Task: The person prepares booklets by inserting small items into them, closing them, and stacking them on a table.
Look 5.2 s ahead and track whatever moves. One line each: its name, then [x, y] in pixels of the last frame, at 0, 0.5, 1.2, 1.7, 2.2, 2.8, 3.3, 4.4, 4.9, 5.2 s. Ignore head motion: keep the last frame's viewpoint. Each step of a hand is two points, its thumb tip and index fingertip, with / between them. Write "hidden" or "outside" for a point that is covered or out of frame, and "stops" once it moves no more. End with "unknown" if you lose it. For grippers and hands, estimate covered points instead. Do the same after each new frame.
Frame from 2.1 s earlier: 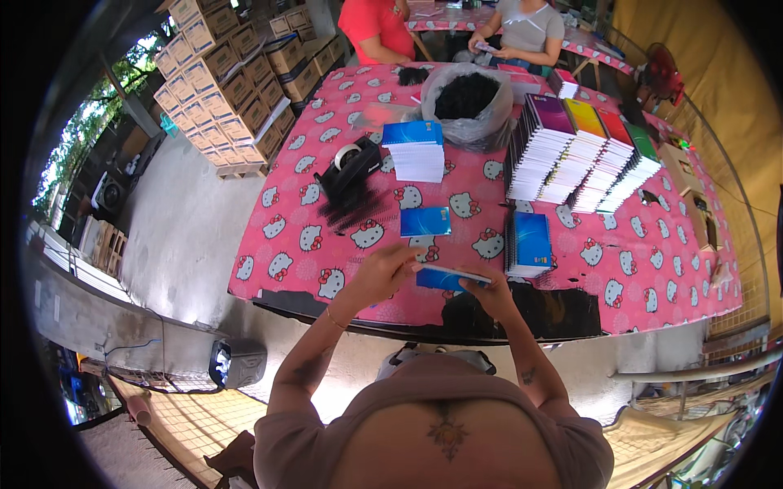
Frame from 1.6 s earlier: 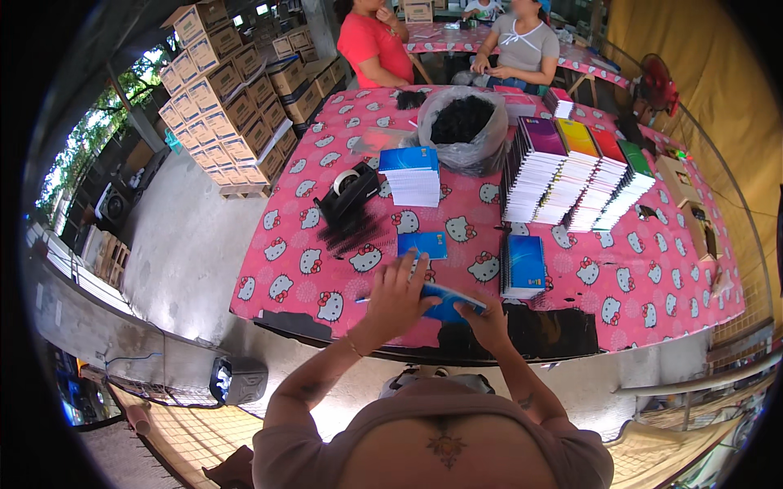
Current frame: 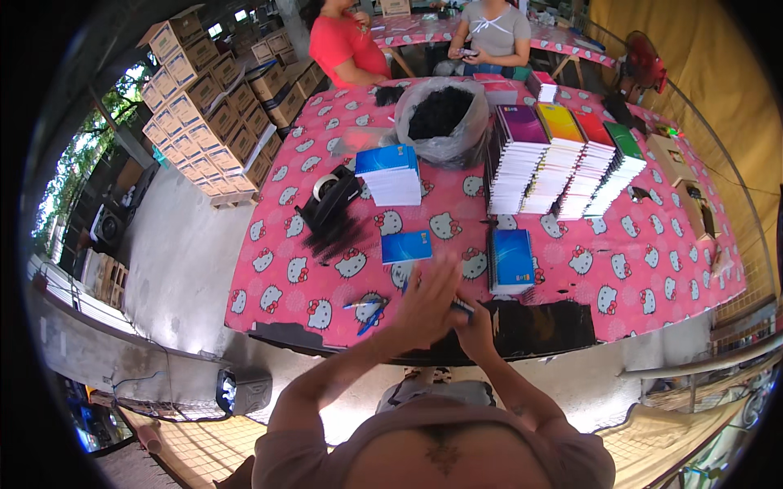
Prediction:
blue spiral notebook: [453, 302] [435, 302] [410, 299] [411, 298] [415, 298] [420, 298] [515, 252] stops
blue spiral notebook: [406, 246] [406, 246] [406, 246] [406, 246] [406, 246] [406, 246] [406, 246] [441, 296] [438, 303] [438, 302]
blue-handled pliers: [371, 314] [371, 314] [371, 314] [368, 309] [392, 314] [370, 309] hidden [362, 320] stops
left hand: [466, 330]/[458, 279] [434, 323]/[433, 295] [398, 298]/[398, 281] [369, 312]/[368, 299] [379, 306]/[390, 309] [377, 316]/[378, 303] [386, 289]/[387, 272] [424, 304]/[432, 280] [416, 308]/[418, 286] [420, 315]/[428, 295]
right hand: [451, 309]/[455, 283] [427, 336]/[433, 292] [411, 299]/[412, 286] [412, 295]/[410, 285] [414, 296]/[412, 287] [424, 295]/[421, 281] [528, 248]/[538, 242] [444, 304]/[452, 288] [438, 309]/[441, 299] [442, 304]/[443, 293]

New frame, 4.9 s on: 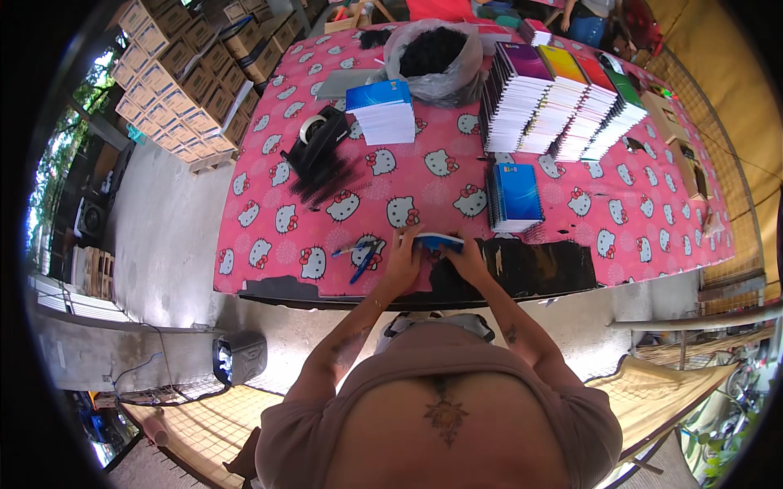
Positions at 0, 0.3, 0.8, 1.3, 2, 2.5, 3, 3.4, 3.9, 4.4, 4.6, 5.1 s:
blue spiral notebook: [438, 242] [439, 240] [441, 236] [437, 233] [436, 240] [434, 245] [433, 241] [436, 241] [439, 237] [439, 234] [427, 236] [421, 212]
black spiral binding coil: hidden hidden hidden [385, 212] [395, 226] [411, 228] [417, 223] [421, 224] [427, 215] [440, 213] hidden hidden
left hand: [417, 247]/[419, 223] [424, 253]/[433, 231] [387, 197]/[389, 185] [383, 209]/[385, 202] [396, 229]/[395, 220] [409, 233]/[405, 217] [411, 226]/[413, 217] [416, 235]/[414, 224] [424, 259]/[409, 214] [431, 253]/[424, 207] [436, 223]/[420, 174] [458, 244]/[445, 193]
right hand: [440, 247]/[442, 236] [445, 241]/[444, 230] [455, 240]/[456, 236] [444, 239]/[442, 228] [445, 241]/[442, 231] [445, 244]/[443, 231] [446, 241]/[444, 229] [446, 241]/[443, 230] [445, 236]/[442, 230] [443, 234]/[439, 234] [435, 235]/[430, 231] [435, 223]/[434, 209]

